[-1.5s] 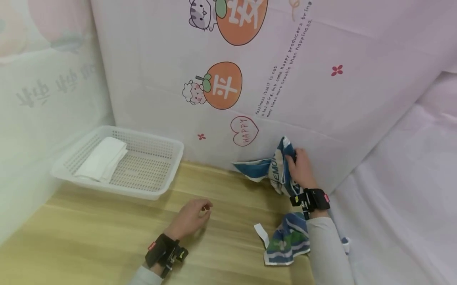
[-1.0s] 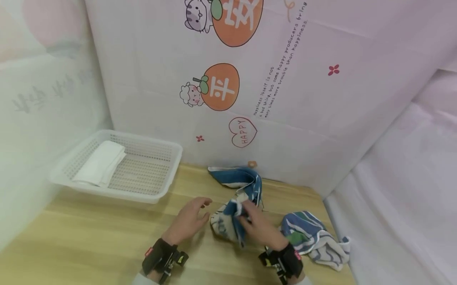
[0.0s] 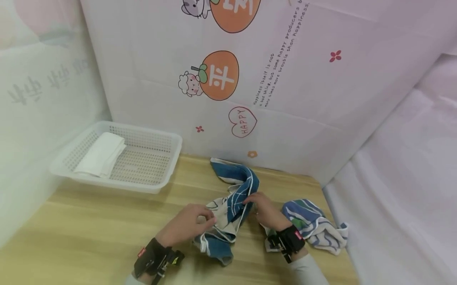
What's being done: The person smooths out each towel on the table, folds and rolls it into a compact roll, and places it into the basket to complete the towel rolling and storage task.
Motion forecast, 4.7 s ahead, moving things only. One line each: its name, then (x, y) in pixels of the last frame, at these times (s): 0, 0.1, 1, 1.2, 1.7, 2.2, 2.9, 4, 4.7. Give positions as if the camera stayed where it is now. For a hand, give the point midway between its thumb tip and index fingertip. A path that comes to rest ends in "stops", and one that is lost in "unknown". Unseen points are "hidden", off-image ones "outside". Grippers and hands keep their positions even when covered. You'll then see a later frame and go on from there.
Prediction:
blue and cream Doraemon towel: (231, 211) (231, 210) (244, 195) (245, 204) (242, 205) (249, 209) (258, 190) (249, 202) (246, 215)
left hand: (221, 224) (224, 231) (193, 167) (219, 185) (234, 220) (231, 206) (215, 167) (178, 211) (196, 204)
right hand: (252, 208) (251, 209) (297, 172) (275, 185) (259, 222) (296, 217) (319, 175) (331, 230) (324, 232)

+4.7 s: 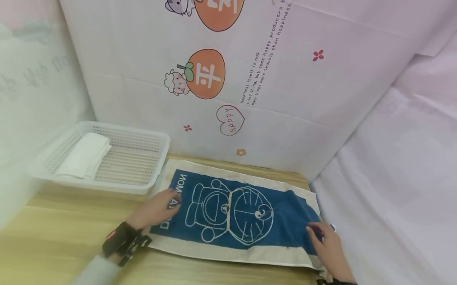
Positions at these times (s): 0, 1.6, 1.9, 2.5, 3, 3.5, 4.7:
left hand: (184, 204) (189, 177) (192, 164) (188, 162) (191, 164) (186, 162) (190, 152)

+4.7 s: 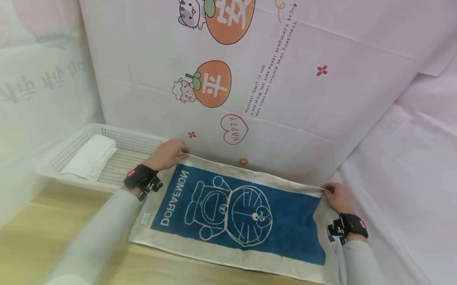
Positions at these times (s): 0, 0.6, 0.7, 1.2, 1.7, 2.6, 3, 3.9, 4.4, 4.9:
blue and cream Doraemon towel: (233, 213) (234, 226) (233, 227) (234, 231) (234, 233) (233, 233) (232, 232) (233, 233) (228, 233) (209, 228)
left hand: (193, 157) (169, 204) (165, 208) (154, 224) (155, 241) (179, 208) (180, 208) (180, 208) (209, 206) (222, 220)
right hand: (328, 190) (338, 231) (338, 239) (343, 274) (331, 280) (334, 228) (336, 245) (351, 265) (321, 221) (226, 221)

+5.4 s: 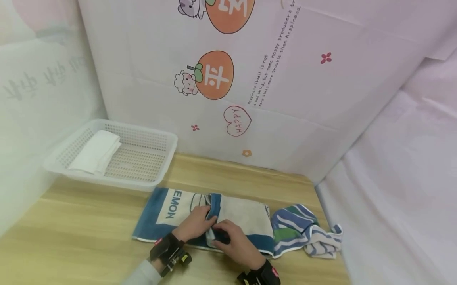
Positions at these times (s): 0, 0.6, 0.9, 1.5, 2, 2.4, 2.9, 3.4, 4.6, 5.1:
blue and cream Doraemon towel: (211, 219) (203, 216) (198, 219) (200, 221) (213, 205) (213, 202) (220, 201) stops
left hand: (219, 217) (172, 192) (155, 207) (181, 218) (200, 191) (206, 200) (213, 199) (218, 198) (215, 235) (218, 228)
right hand: (216, 234) (240, 226) (239, 229) (244, 230) (246, 233) (242, 231) (238, 235) (232, 246) (228, 236) (232, 240)

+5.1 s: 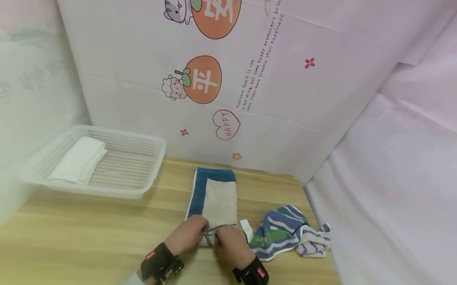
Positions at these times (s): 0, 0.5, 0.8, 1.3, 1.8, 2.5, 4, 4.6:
blue and cream Doraemon towel: (214, 204) (213, 204) (214, 204) (213, 209) (214, 209) (211, 211) (211, 214) (210, 228)
left hand: (210, 232) (208, 233) (210, 226) (203, 236) (207, 230) (203, 234) (208, 222) (212, 228)
right hand: (225, 243) (220, 238) (226, 237) (217, 235) (224, 242) (215, 229) (220, 227) (220, 233)

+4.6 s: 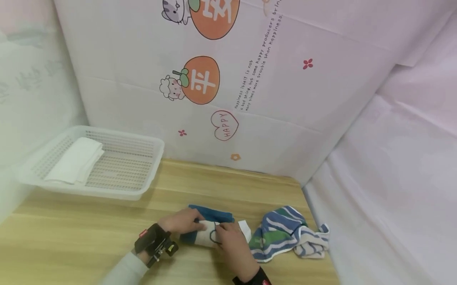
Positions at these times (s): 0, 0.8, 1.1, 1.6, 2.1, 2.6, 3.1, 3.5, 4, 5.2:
blue and cream Doraemon towel: (208, 230) (206, 235) (207, 233) (211, 234) (211, 234) (209, 229) (199, 213) (160, 168) (111, 146) (111, 158)
left hand: (211, 229) (210, 228) (212, 221) (211, 232) (210, 240) (208, 235) (197, 219) (155, 179) (108, 155) (117, 151)
right hand: (218, 234) (215, 235) (216, 232) (217, 232) (213, 235) (214, 227) (201, 210) (176, 175) (134, 195) (145, 187)

